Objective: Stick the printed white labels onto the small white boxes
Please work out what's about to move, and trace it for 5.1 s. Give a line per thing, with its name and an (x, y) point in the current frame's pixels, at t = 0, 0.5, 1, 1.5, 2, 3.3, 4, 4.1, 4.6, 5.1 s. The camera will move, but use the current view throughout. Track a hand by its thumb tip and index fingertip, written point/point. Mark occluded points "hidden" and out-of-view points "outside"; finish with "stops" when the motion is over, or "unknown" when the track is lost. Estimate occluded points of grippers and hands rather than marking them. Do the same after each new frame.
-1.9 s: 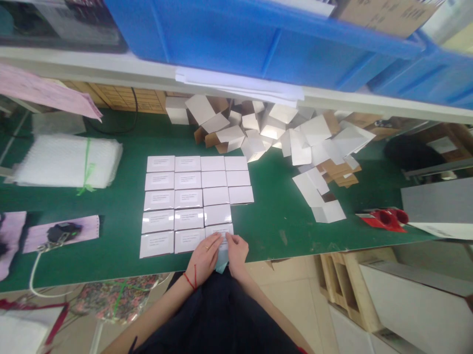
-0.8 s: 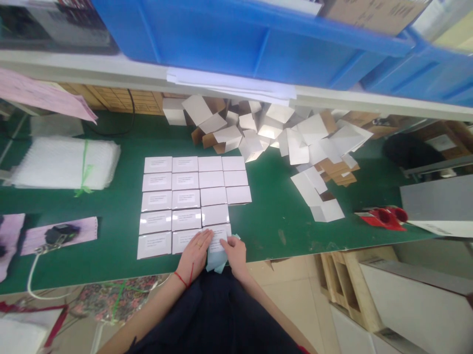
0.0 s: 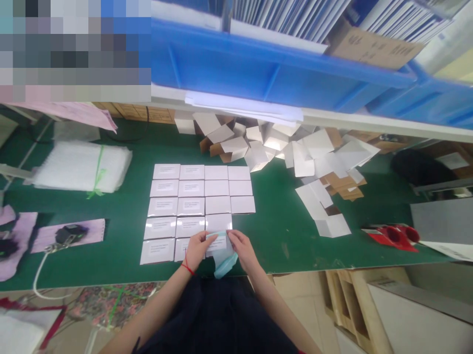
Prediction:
short label strip with light blue backing: (222, 253) (221, 247) (221, 246) (222, 249) (219, 251) (219, 251) (226, 265) (228, 267) (246, 280) outside
left hand: (218, 236)/(214, 242) (216, 223)/(211, 236) (214, 221)/(210, 230) (214, 237)/(226, 224) (212, 237)/(225, 223) (213, 233)/(226, 220) (201, 234)/(213, 221) (206, 234)/(217, 222) (213, 291)/(215, 269) unknown
right hand: (227, 236)/(224, 235) (219, 227)/(218, 224) (224, 220)/(224, 224) stops

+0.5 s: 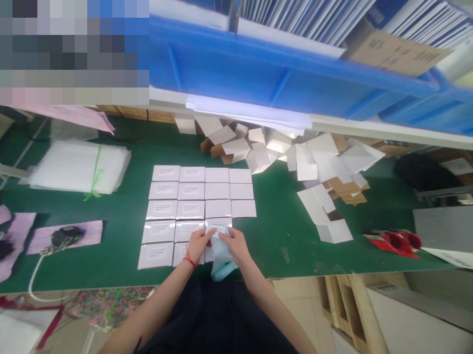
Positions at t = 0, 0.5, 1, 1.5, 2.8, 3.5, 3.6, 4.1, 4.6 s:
short label strip with light blue backing: (221, 254) (221, 252) (222, 256) (219, 258) (219, 257) (226, 271) (228, 274) (247, 289) outside
left hand: (217, 229)/(211, 242) (214, 226)/(211, 235) (214, 243)/(226, 229) (212, 242)/(226, 229) (213, 238)/(227, 225) (201, 239)/(213, 226) (206, 239)/(217, 227) (212, 298)/(215, 276) unknown
right hand: (220, 233)/(219, 229) (225, 225)/(224, 229) (229, 221)/(225, 230) stops

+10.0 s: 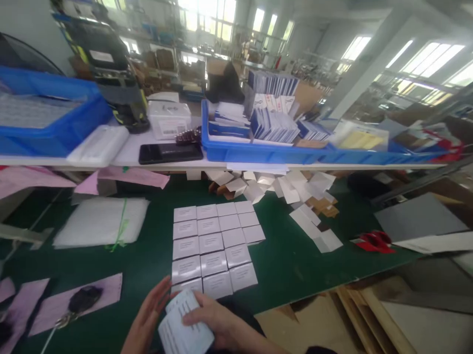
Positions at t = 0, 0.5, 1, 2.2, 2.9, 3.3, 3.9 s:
long strip of printed white labels: (183, 325) (257, 259) (264, 235) (271, 216) (265, 217) (259, 220) (257, 226)
left hand: (153, 305)/(164, 283) (255, 267)/(255, 270) (270, 233)/(265, 237) (267, 210)/(265, 217) (260, 206)/(254, 209) (255, 204)/(251, 211) (248, 209)/(247, 210)
right hand: (181, 329)/(175, 301) (272, 235)/(263, 237) (277, 217)/(275, 211) (272, 215)/(266, 214) (263, 207)/(260, 211) (255, 206)/(251, 212) (251, 205)/(251, 208)

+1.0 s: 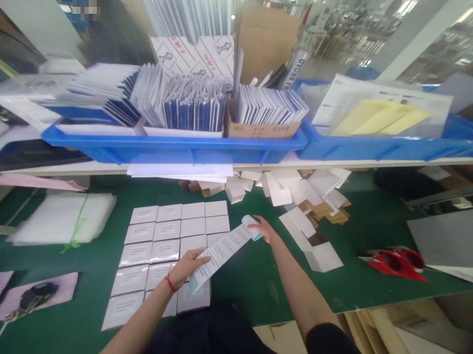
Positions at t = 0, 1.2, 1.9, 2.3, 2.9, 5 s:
long strip of printed white labels: (222, 252) (231, 230) (226, 229) (221, 231) (221, 236) hidden
left hand: (213, 258)/(216, 258) (221, 224)/(223, 231) (221, 215)/(216, 218) (219, 211)/(215, 218) (215, 214)/(215, 215) (218, 222)/(217, 220)
right hand: (249, 226)/(253, 216) (236, 228)/(228, 225) (226, 216)/(226, 219) (220, 213)/(219, 217) (221, 209)/(222, 212) unknown

